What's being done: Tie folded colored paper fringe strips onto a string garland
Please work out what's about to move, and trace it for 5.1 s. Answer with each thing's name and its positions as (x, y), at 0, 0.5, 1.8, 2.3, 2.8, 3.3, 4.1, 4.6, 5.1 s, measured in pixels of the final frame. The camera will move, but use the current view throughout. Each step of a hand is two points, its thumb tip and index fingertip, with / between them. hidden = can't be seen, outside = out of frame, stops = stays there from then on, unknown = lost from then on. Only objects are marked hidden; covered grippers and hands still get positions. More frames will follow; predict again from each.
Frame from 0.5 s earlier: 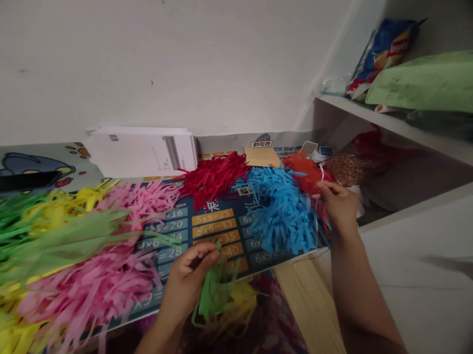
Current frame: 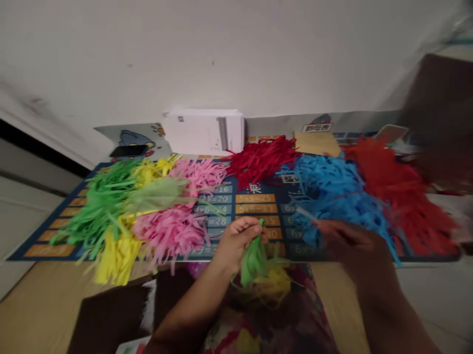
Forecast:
green paper tassel: (254, 259) (249, 260) (193, 321) (200, 311) (226, 304) (321, 311) outside outside outside
white ribbon string: (309, 216) (271, 234) (282, 325) outside (262, 312) outside (238, 348) (356, 326) (305, 333)
multicolored paper tassel garland: (272, 285) (272, 285) (232, 351) (238, 330) (240, 333) (309, 298) outside outside (246, 353)
left hand: (263, 229)/(255, 226) (259, 230)/(252, 226) (250, 328)/(260, 320) (238, 327)/(243, 320) (243, 326)/(252, 317) unknown
right hand: (323, 221)/(317, 220) (271, 236)/(264, 236) unknown

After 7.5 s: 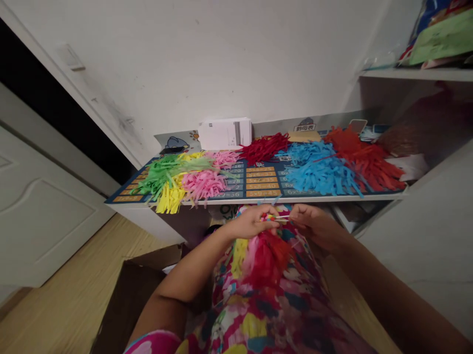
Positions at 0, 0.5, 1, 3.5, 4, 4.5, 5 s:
white ribbon string: (282, 217) (298, 236) (279, 263) (285, 262) (263, 198) (244, 237) (242, 217)
multicolored paper tassel garland: (262, 253) (189, 223) (235, 235) (235, 228) (236, 222) (262, 226) (232, 194)
left hand: (284, 224)/(277, 226) (177, 201)/(178, 204) (253, 229)/(250, 231) (236, 230)/(235, 221) (238, 221)/(236, 208) (254, 232)/(255, 205) (230, 201)/(230, 195)

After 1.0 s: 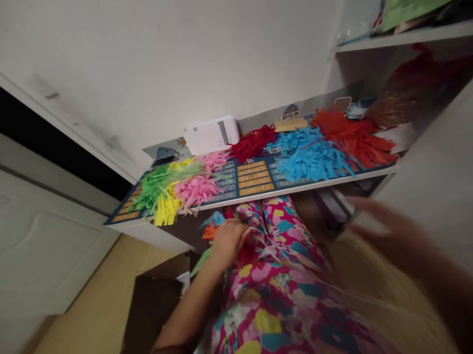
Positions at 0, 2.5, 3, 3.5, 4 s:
white ribbon string: (277, 258) (282, 256) (253, 195) (239, 238) (235, 218)
multicolored paper tassel garland: (231, 238) (231, 229) (231, 224) (256, 225) (223, 197)
left hand: (247, 229)/(246, 231) (233, 232)/(231, 223) (233, 223)/(229, 210) (248, 231)/(245, 204) (222, 204)/(221, 198)
right hand: (317, 231)/(312, 208) (314, 245)/(323, 251) (266, 188)/(265, 191) (243, 196)/(245, 197) (270, 246)/(277, 259)

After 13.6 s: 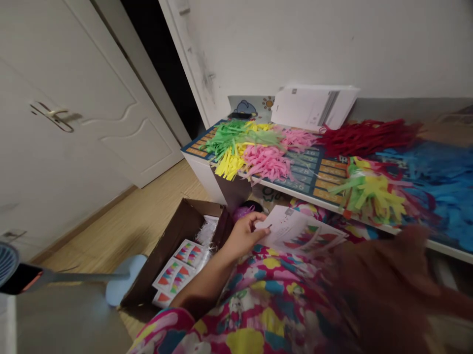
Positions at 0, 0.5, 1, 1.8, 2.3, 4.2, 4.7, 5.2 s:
white printed packaging card: (302, 234) (303, 232) (316, 252) (360, 268) (395, 273) (338, 277) (363, 276) (312, 262)
clear plastic bag: hidden hidden (334, 297) (355, 300) (389, 303) hidden (349, 305) (314, 296)
left hand: (274, 232)/(269, 225) (280, 234)/(278, 235) (286, 260)/(301, 275) (332, 263)/(319, 213) (387, 314)/(355, 233) unknown
right hand: (312, 243)/(307, 245) (277, 235)/(280, 237) unknown

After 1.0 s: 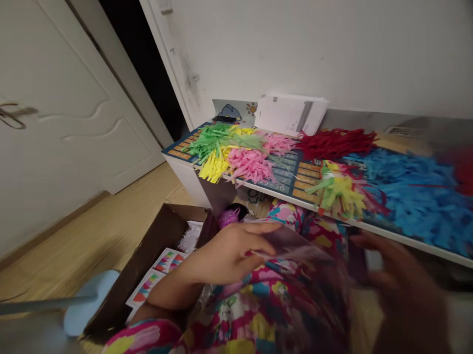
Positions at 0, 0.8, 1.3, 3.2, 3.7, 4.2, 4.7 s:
white printed packaging card: (296, 246) (333, 258) (360, 260) (314, 267) (334, 265) (293, 257) (291, 255)
clear plastic bag: (310, 285) (329, 287) (356, 287) hidden (323, 292) (295, 288) (293, 290)
left hand: (269, 256)/(283, 268) (310, 256)/(299, 211) (354, 296)/(328, 227) unknown

